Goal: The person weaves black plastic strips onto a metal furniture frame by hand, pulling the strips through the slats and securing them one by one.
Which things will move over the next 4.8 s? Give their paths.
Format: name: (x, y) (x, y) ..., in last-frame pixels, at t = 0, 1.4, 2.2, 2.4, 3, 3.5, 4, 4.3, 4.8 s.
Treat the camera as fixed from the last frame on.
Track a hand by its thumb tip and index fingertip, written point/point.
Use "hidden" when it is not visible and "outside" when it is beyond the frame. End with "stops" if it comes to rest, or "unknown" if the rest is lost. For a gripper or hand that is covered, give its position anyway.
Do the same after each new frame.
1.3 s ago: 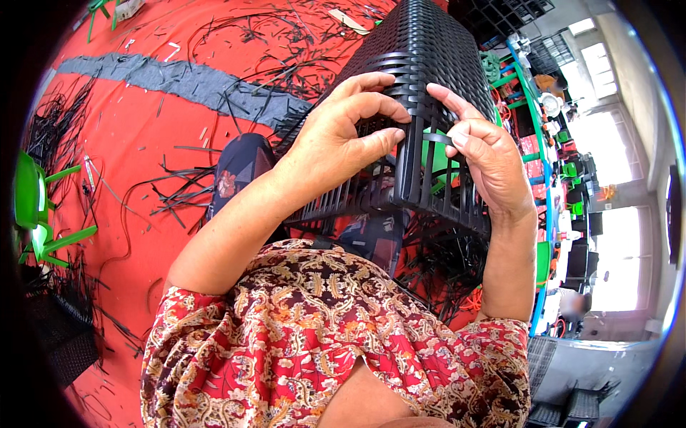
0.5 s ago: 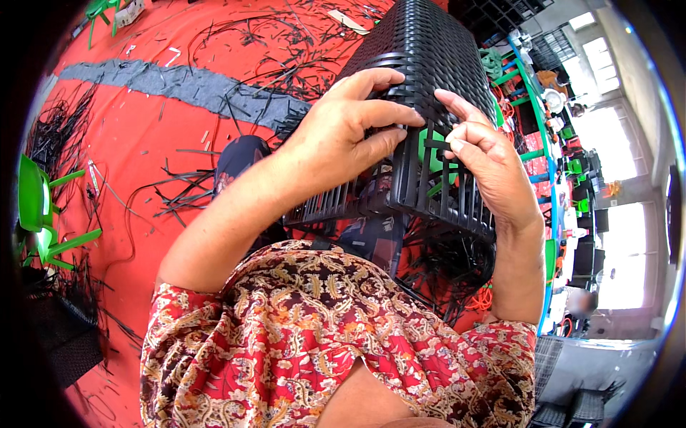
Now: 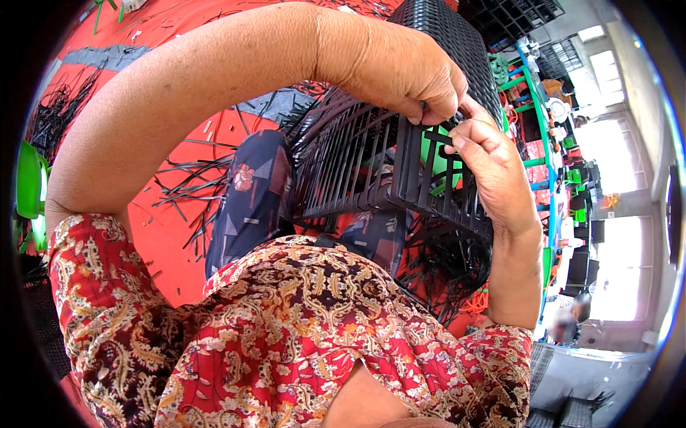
black woven furniture frame: (413, 123) (436, 112) (444, 124) (443, 122) (386, 90) (386, 90) (403, 92) (412, 97) (404, 85)
black plastic strip: (439, 138) (370, 87) (312, 109) (411, 144) (416, 121) (388, 104) (420, 115) stops
left hand: (409, 123)/(415, 116) (307, 81)/(302, 65) (117, 124)/(117, 118) (205, 88)/(218, 85) (273, 64)/(260, 77) (223, 56)/(218, 65) (334, 84)/(359, 53) (368, 97)/(397, 81) (372, 77)/(396, 66)
right hand: (457, 137)/(447, 146) (477, 187)/(481, 170) (481, 222)/(508, 202) (467, 192)/(472, 176) (492, 149)/(488, 144) (485, 155)/(488, 143) (467, 148)/(472, 138) (468, 147)/(471, 138) (450, 150)/(443, 138)

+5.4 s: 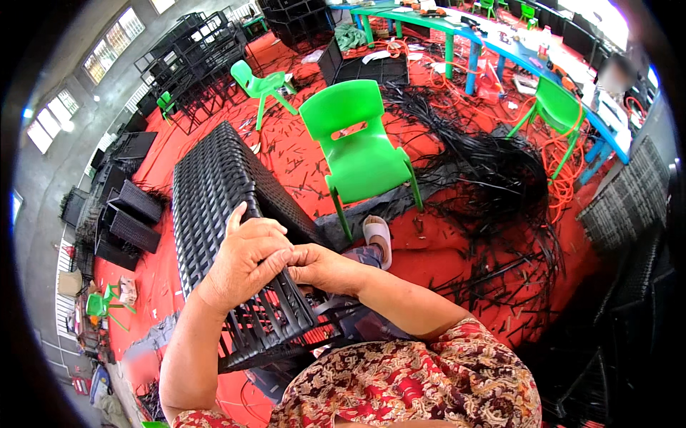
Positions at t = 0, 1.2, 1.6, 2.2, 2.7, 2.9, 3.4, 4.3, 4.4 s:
black woven furniture frame: (236, 230) (239, 268) (237, 248) (231, 251) stops
black plastic strip: hidden (426, 202) (396, 138) (251, 169) (181, 210) (224, 210) (304, 182) (322, 278) (321, 271)
left hand: (289, 252)/(286, 256) (291, 251)/(290, 254) (313, 244)/(308, 241) (82, 199)/(109, 184) (187, 200)/(210, 172) (326, 207)/(341, 192) (223, 255)/(228, 238) (261, 315)/(280, 309) (275, 300)/(294, 303)
right hand: (281, 271)/(276, 276) (544, 208)/(544, 210) (586, 161)/(579, 157) (407, 145)/(395, 147) (439, 143)/(415, 130) (193, 276)/(158, 235) (367, 223)/(350, 216) (367, 246)/(373, 241) (356, 254)/(353, 237)

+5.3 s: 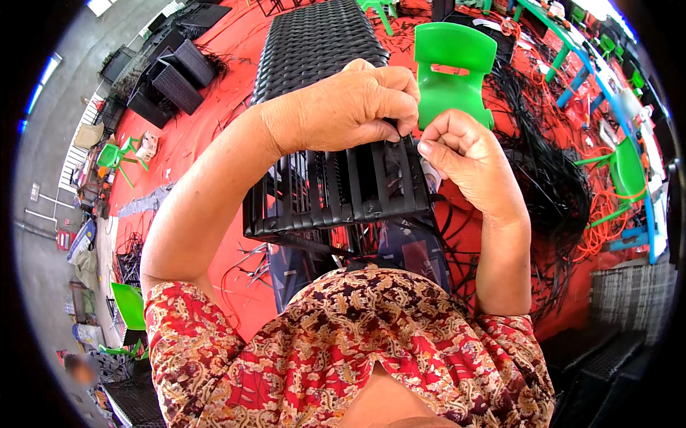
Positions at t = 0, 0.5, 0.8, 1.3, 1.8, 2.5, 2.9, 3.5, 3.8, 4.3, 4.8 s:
black woven furniture frame: (330, 118) (354, 110) (297, 99) (329, 94) (337, 94) (322, 98) (317, 100) (309, 107) (306, 109) (295, 115) (286, 117)
black plastic strip: (413, 139) (401, 120) (393, 108) (380, 89) (378, 118) (350, 122) (335, 134) (307, 143) (298, 144) (286, 149) (285, 142)
left hand: (392, 138)/(399, 128) (388, 159)/(371, 146) (318, 105)/(302, 110) (346, 136)/(347, 128) (370, 135)/(368, 130) (326, 147)/(325, 142) (323, 136)/(327, 133) (276, 148)/(278, 139) (279, 156)/(281, 146) (279, 160)/(279, 143) (279, 146)/(278, 149)
right hand: (421, 143)/(429, 148) (416, 164)/(419, 151) (323, 124)/(337, 110) (393, 90)/(395, 115) (387, 123)/(404, 129) (354, 115)/(376, 119) (335, 122)/(345, 111) (314, 136)/(336, 144) (309, 139)/(322, 148) (285, 145)/(298, 151) (287, 140)/(301, 145)

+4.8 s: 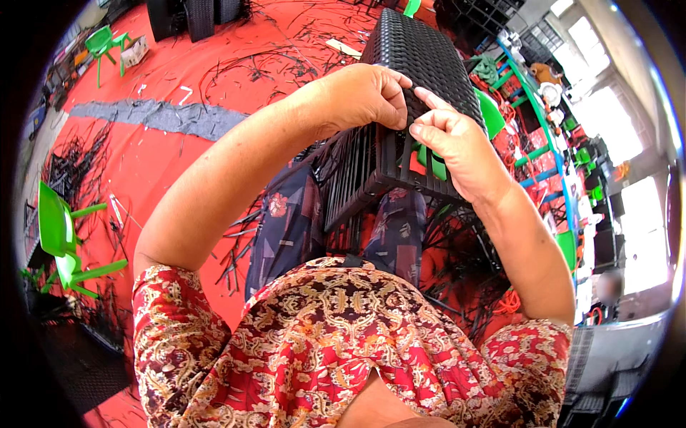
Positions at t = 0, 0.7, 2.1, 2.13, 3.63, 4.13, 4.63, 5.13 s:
black woven furniture frame: (413, 107) (379, 129) (444, 127) (443, 127) (437, 120) (437, 120) (432, 113) (442, 117)
black plastic strip: (408, 127) (404, 133) (418, 158) (417, 158) (433, 156) (400, 140) (431, 144) (435, 144)
left hand: (404, 128)/(397, 129) (390, 152)/(391, 140) (316, 171)/(327, 148) (319, 169)/(333, 147) (330, 153)/(334, 142) (277, 116)/(275, 111) (379, 139)/(416, 116) (386, 142)/(412, 121)
right hand: (414, 127)/(413, 138) (424, 127)/(438, 146) (483, 191)/(488, 179) (483, 192)/(487, 181) (497, 176)/(495, 167) (482, 161)/(483, 152) (481, 160)/(483, 149) (469, 160)/(471, 148)

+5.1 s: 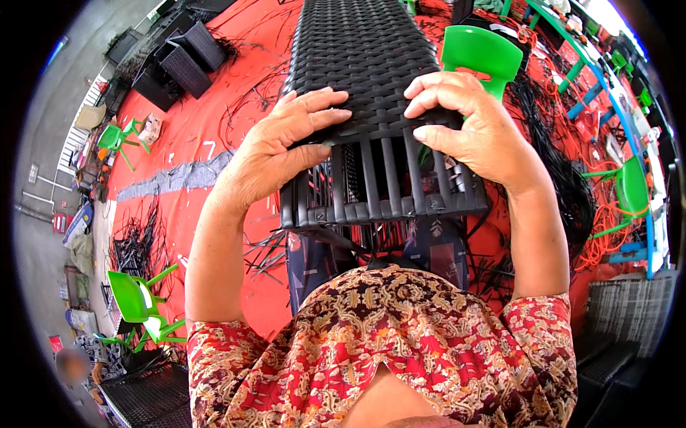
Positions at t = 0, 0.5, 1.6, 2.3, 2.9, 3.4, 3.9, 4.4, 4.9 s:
black woven furniture frame: (367, 102) (377, 107) (409, 108) (370, 107) (365, 101) stops
black plastic strip: hidden hidden (488, 240) (479, 145) (623, 116) (561, 139) (633, 170) (297, 4) (405, 7)
left hand: (322, 157)/(343, 121) (426, 125)/(450, 101) (414, 169)/(445, 139) (411, 130)/(434, 113) (557, 144)/(543, 145) (527, 70)/(514, 88) outside outside/(432, 8) (490, 85)/(487, 67)
right hand: (426, 133)/(424, 117) (462, 111)/(457, 97) (460, 180)/(445, 193) (513, 142)/(510, 147) unknown

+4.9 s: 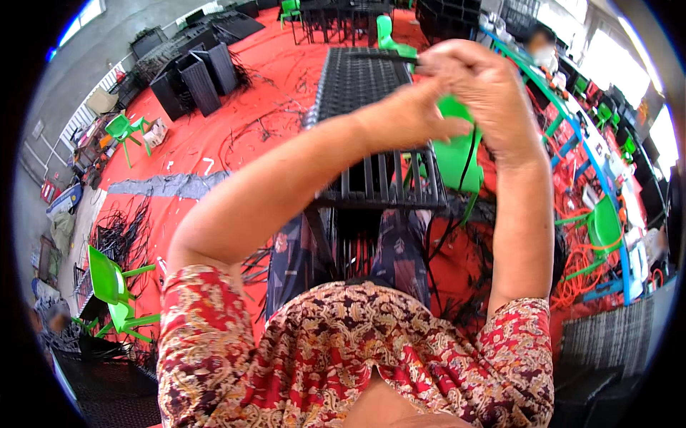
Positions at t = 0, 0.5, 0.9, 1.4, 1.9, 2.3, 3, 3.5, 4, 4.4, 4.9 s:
black woven furniture frame: (367, 118) (374, 128) (377, 131) (378, 135) (377, 133) (354, 131) (353, 134) (340, 140) (346, 139) (338, 143) (316, 149)
black plastic strip: (402, 60) (456, 167) (438, 173) (439, 181) (431, 151) (394, 164) (399, 165) (388, 145) (381, 169) (371, 156) (348, 157)
left hand: (459, 122)/(459, 109) (400, 172)/(398, 164) (410, 177)/(408, 165) (414, 180)/(416, 167) (430, 153)/(429, 156) (373, 169)/(370, 160) (380, 166)/(379, 161) (385, 145)/(386, 150) (366, 170)/(364, 170) (364, 154)/(362, 162) (322, 171)/(321, 165)
right hand: (434, 63)/(428, 70) (479, 163)/(485, 175) (457, 167)/(466, 180) (454, 173)/(466, 186) (430, 156)/(431, 150) (402, 156)/(413, 162) (406, 156)/(413, 161) (390, 143)/(392, 148) (385, 167)/(398, 171) (376, 155)/(384, 153) (357, 148)/(368, 164)

